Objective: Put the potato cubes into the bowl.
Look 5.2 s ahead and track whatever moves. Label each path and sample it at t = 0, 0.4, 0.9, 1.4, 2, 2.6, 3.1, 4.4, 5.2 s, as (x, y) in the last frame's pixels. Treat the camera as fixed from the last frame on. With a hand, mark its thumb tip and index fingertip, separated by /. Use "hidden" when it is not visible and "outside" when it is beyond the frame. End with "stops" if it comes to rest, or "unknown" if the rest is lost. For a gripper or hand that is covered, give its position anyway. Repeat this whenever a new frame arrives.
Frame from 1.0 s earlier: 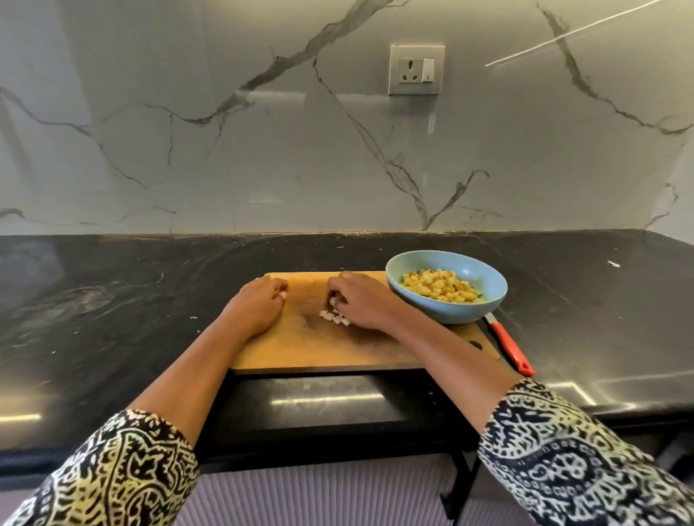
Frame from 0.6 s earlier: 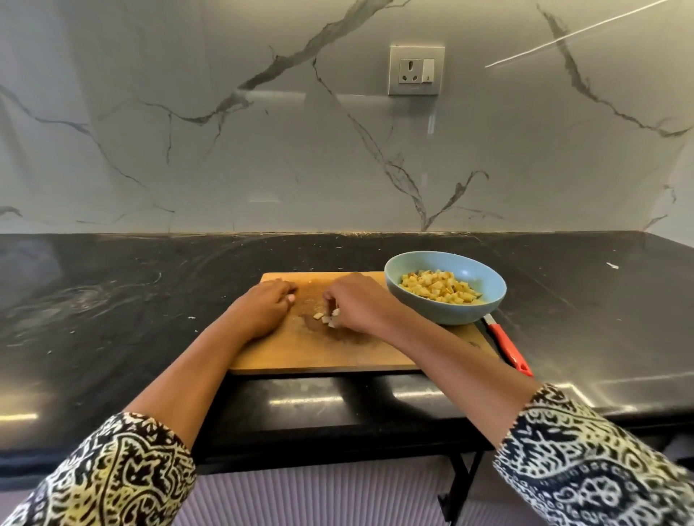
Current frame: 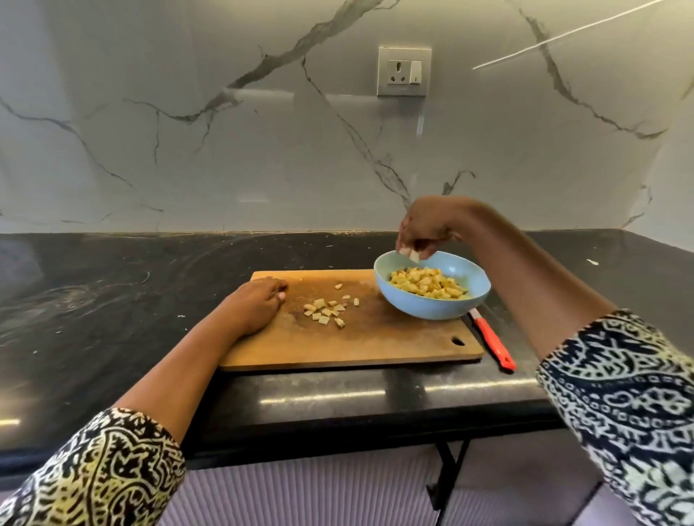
light blue bowl: (432, 284) (432, 284) (432, 284) (432, 284) (432, 284) (432, 284) (398, 262) (285, 274) (284, 273)
handful of potato cubes: (323, 310) (323, 310) (309, 308) (331, 297) (360, 282) hidden hidden hidden hidden
left hand: (283, 293)/(286, 279) (283, 294)/(287, 280) (280, 292)/(285, 279) (284, 294)/(287, 281) (288, 295)/(290, 281) (348, 253)/(346, 251) (349, 245)/(358, 243) (236, 258)/(244, 259) (234, 258)/(241, 259)
right hand: (403, 245)/(398, 252) (418, 245)/(398, 249) (306, 295)/(315, 305) (332, 310)/(326, 303) (354, 279)/(348, 281) (448, 252)/(441, 250) (440, 255)/(438, 240) (343, 318)/(342, 308) (308, 256)/(298, 246)

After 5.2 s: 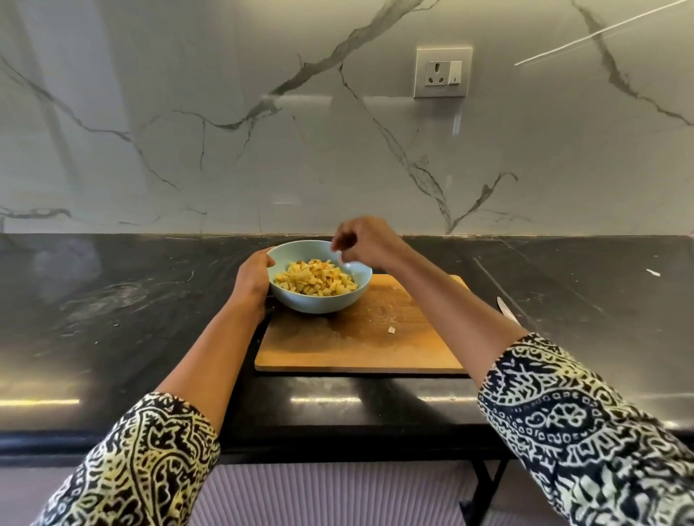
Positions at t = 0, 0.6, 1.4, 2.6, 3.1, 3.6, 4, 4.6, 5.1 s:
light blue bowl: (318, 277) (320, 278) (324, 279) (356, 291) (370, 292) stops
red-handled knife: (509, 313) (509, 313) (509, 313) (509, 313) (509, 313) (534, 336) (456, 308) (444, 324) (444, 320)
left hand: (270, 261)/(277, 262) (273, 263)/(278, 261) (277, 265)/(284, 260) (302, 275)/(318, 265) (321, 265)/(324, 265) (346, 308)/(319, 255) (349, 318)/(324, 255) (354, 322)/(320, 259) (341, 334)/(316, 303)
right hand: (341, 260)/(332, 250) (393, 326)/(383, 328) (401, 324)/(390, 324) (397, 265)/(393, 246) (423, 274)/(412, 274) (516, 336)/(524, 339) (457, 311)/(451, 310) (436, 317)/(432, 299) (458, 322)/(456, 315)

